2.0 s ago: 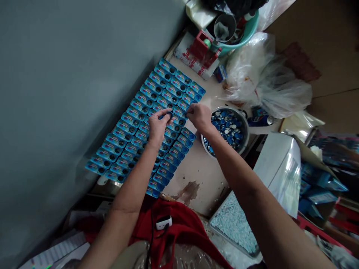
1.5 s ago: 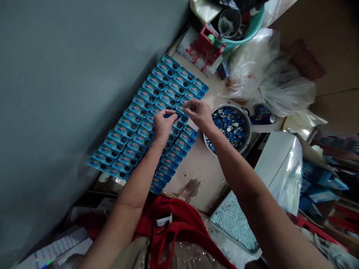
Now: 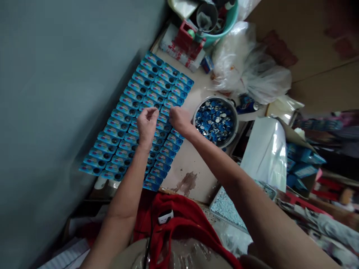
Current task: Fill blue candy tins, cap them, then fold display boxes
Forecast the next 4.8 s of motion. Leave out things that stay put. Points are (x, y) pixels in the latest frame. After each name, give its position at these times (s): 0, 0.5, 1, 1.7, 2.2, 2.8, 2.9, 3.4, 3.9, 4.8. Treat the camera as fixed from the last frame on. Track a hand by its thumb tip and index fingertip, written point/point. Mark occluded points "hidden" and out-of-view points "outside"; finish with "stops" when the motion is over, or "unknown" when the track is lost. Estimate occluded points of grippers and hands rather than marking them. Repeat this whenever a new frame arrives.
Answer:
handful of blue tin lids: hidden hidden (210, 120) (213, 111) (187, 98) (151, 81) (150, 82) (149, 85) (150, 85) (146, 89)
left hand: (158, 108)/(156, 109) (203, 117)/(201, 116) (213, 110)/(215, 112) (211, 104)/(219, 103) unknown
right hand: (172, 117)/(168, 117) (211, 125)/(210, 122) (214, 122)/(208, 117) (211, 114)/(207, 112) (200, 110)/(190, 106) (174, 71)/(171, 68) (172, 68)/(172, 65) (160, 84)/(155, 84) (174, 84)/(170, 83) (157, 87)/(152, 89)

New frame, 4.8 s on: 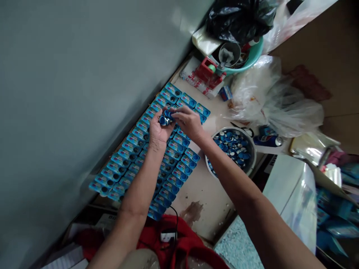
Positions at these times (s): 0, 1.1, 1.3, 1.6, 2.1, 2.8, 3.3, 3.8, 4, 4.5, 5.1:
handful of blue tin lids: (166, 117) (169, 127) (169, 128) (167, 126) (160, 124) (159, 122) (159, 125) (157, 130) (158, 134) (154, 138) (157, 144)
left hand: (162, 111)/(166, 107) (165, 117)/(172, 111) (164, 117)/(172, 112) (162, 114)/(169, 109) (154, 114)/(160, 110) (152, 113)/(157, 105) (152, 118)/(157, 109) (151, 121)/(157, 115) (153, 125)/(159, 118) (146, 128)/(154, 122) (150, 133)/(158, 126)
right hand: (177, 117)/(172, 118) (181, 123)/(179, 124) (183, 123)/(180, 122) (178, 122)/(175, 119) (186, 118)/(183, 116) (180, 117)/(182, 114) (179, 127)/(176, 126) (175, 125)/(177, 120) (167, 127)/(164, 125) (177, 133)/(176, 132) (166, 138)/(163, 138)

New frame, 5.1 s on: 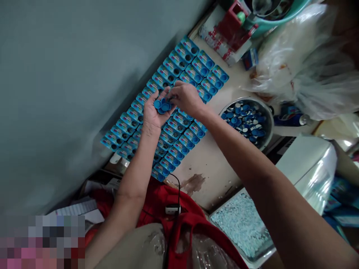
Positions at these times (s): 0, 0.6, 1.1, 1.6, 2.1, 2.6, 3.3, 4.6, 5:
handful of blue tin lids: (163, 105) (151, 109) (158, 109) (151, 123) (141, 102) (145, 104) (145, 101) (159, 101) (161, 95)
left hand: (157, 91)/(166, 85) (145, 94)/(154, 88) (152, 97)/(161, 90) (144, 112)/(149, 107) (131, 91)/(137, 83) (138, 91)/(145, 83) (136, 85)/(147, 79) (156, 83)/(161, 87) (156, 75)/(171, 72)
right hand: (173, 98)/(170, 99) (177, 103)/(179, 98) (167, 109)/(163, 108) (177, 114)/(174, 112) (162, 92)/(164, 87) (154, 103)/(150, 103) (162, 83)/(160, 79) (164, 94)/(157, 95) (178, 70)/(179, 69)

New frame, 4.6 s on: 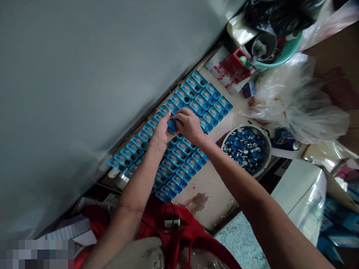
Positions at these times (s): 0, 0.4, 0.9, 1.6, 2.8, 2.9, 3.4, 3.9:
handful of blue tin lids: (172, 126) (173, 119) (173, 123) (174, 113) hidden hidden hidden hidden
small blue tin lid: hidden hidden hidden hidden hidden hidden (183, 107) (177, 125)
left hand: (169, 109)/(175, 114) (170, 102)/(184, 100) (169, 103)/(182, 108) (169, 89)/(184, 88) (201, 94)/(202, 87) (207, 98)/(208, 92) (190, 110)/(194, 109) (176, 119)/(179, 114)
right hand: (178, 120)/(170, 120) (188, 97)/(190, 96) (179, 115)/(173, 116) (190, 86)/(194, 86) unknown

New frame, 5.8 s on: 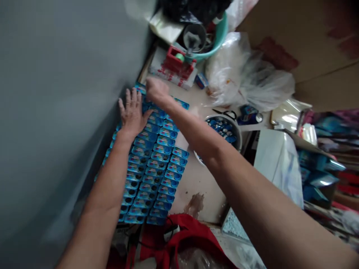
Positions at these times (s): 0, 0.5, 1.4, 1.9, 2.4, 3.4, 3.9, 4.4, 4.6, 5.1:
handful of blue tin lids: hidden hidden (217, 142) (172, 141) (136, 147) (130, 179) (128, 183) (146, 189) (140, 189) (131, 191)
left hand: (153, 110)/(142, 95) (213, 133)/(209, 129) (214, 131)/(215, 132) (168, 133)/(172, 131) (128, 138)/(132, 135) (123, 172)/(127, 167) (120, 175)/(126, 167) (142, 182)/(143, 176) (134, 183)/(138, 174) (120, 187)/(124, 179)
right hand: (145, 87)/(151, 95) (219, 126)/(218, 124) (233, 134)/(229, 129) (173, 99)/(171, 98) unknown

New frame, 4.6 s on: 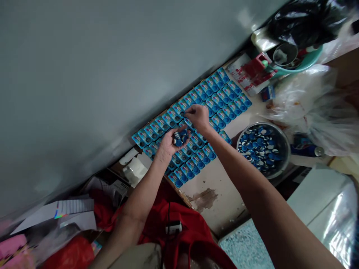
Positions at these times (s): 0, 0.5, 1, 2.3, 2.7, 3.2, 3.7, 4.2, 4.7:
handful of blue tin lids: (180, 137) (174, 135) (174, 136) (162, 141) (161, 137) (176, 138) (176, 134) (184, 139) (195, 149)
left hand: (179, 130)/(186, 126) (169, 126)/(175, 122) (174, 127)/(175, 126) (160, 131)/(166, 127) (155, 128)/(160, 122) (175, 130)/(179, 124) (175, 123)/(179, 121) (179, 126)/(188, 125) (191, 136)/(199, 138)
right hand: (186, 116)/(185, 116) (182, 115)/(183, 113) (178, 126)/(175, 126) (177, 123)/(175, 123) (175, 123)/(176, 118) (189, 132)/(190, 134) (204, 122)/(203, 120) (194, 124)/(194, 125) (199, 147)/(189, 144)

